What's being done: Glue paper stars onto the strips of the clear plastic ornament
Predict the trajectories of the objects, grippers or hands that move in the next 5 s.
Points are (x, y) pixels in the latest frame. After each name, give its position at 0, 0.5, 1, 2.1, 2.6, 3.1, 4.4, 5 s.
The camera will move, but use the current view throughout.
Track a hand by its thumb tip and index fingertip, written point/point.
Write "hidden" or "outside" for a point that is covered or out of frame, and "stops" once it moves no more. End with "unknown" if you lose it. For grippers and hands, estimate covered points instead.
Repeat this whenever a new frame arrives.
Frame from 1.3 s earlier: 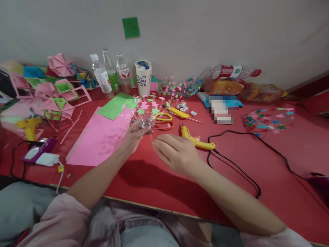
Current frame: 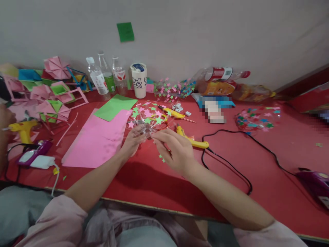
left hand: (152, 135)/(150, 130) (151, 135)/(148, 128) (151, 136)/(148, 130) (150, 134)/(148, 128) (150, 134)/(148, 127) (147, 130)/(145, 126) (149, 130)/(145, 127) (149, 132)/(146, 128)
right hand: (156, 140)/(150, 136) (156, 140)/(148, 139) (154, 142)/(146, 139) (153, 143)/(147, 144) (159, 139)/(151, 136) (159, 135)/(156, 136) (151, 143)/(146, 144) (150, 144)/(143, 141)

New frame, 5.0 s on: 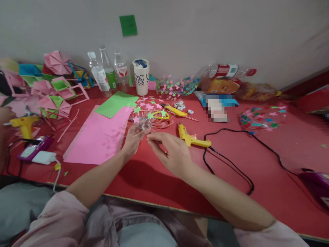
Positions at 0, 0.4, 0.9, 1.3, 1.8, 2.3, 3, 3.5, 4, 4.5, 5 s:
clear plastic ornament with pink and green paper stars: (146, 115) (146, 115) (147, 115) (147, 115) (146, 115) (146, 115) (146, 117) (143, 115) (143, 118) (142, 117) (149, 109)
left hand: (152, 129)/(148, 126) (151, 129)/(148, 126) (152, 128)/(148, 127) (153, 129)/(148, 124) (151, 128)/(148, 123) (151, 129)/(147, 123) (149, 130)/(144, 123) (145, 128)/(138, 123) (146, 130)/(142, 126) (144, 127)/(140, 123) (152, 123)/(144, 119)
right hand: (153, 142)/(145, 139) (153, 142)/(144, 137) (152, 144)/(146, 143) (154, 143)/(147, 142) (159, 137)/(153, 130) (153, 137)/(148, 133) (155, 136)/(151, 131) (159, 135)/(154, 132) (166, 133)/(161, 134) (155, 136)/(150, 133) (164, 131)/(158, 131)

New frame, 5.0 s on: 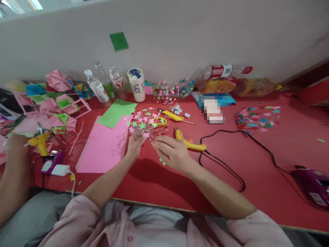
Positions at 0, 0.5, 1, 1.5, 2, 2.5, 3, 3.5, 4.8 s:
right hand: (156, 147)/(152, 147) (159, 143)/(154, 142) (150, 143)/(146, 140) (151, 141)/(146, 140) (152, 144)/(147, 143) (157, 143)/(150, 135) (151, 143)/(151, 136) (152, 142)/(154, 137) (165, 136)/(163, 139)

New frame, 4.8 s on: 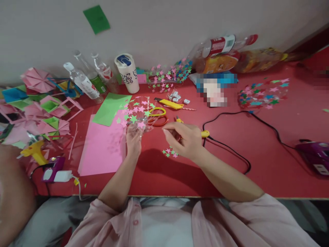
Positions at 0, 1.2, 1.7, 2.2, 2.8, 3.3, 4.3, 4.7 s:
right hand: (166, 130)/(164, 133) (157, 138)/(153, 140) (151, 143)/(147, 144) (152, 142)/(147, 141) (151, 142)/(146, 142) (153, 143)/(147, 142) (152, 140)/(151, 140) (152, 144)/(147, 143)

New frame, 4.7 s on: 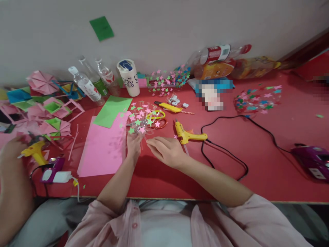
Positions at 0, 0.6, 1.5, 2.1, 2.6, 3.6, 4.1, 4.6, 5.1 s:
right hand: (151, 145)/(147, 144) (154, 143)/(150, 143) (151, 144)/(146, 142) (151, 145)/(146, 144) (159, 142)/(153, 140) (153, 139)/(149, 139) (152, 146)/(145, 144) (154, 144)/(148, 143) (150, 144)/(143, 142)

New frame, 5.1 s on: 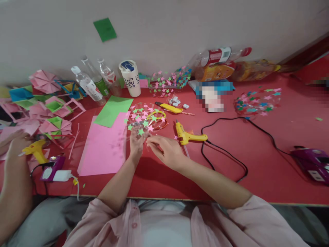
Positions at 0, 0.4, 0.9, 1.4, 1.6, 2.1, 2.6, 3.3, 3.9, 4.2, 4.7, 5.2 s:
right hand: (151, 144)/(144, 141) (152, 144)/(145, 142) (152, 143)/(146, 141) (160, 141)/(155, 138) (156, 139)/(153, 137) (155, 140)/(151, 138) (151, 141)/(148, 141) (155, 141)/(150, 135) (162, 138)/(158, 139) (154, 138)/(150, 133) (153, 139)/(149, 138) (154, 138)/(150, 138)

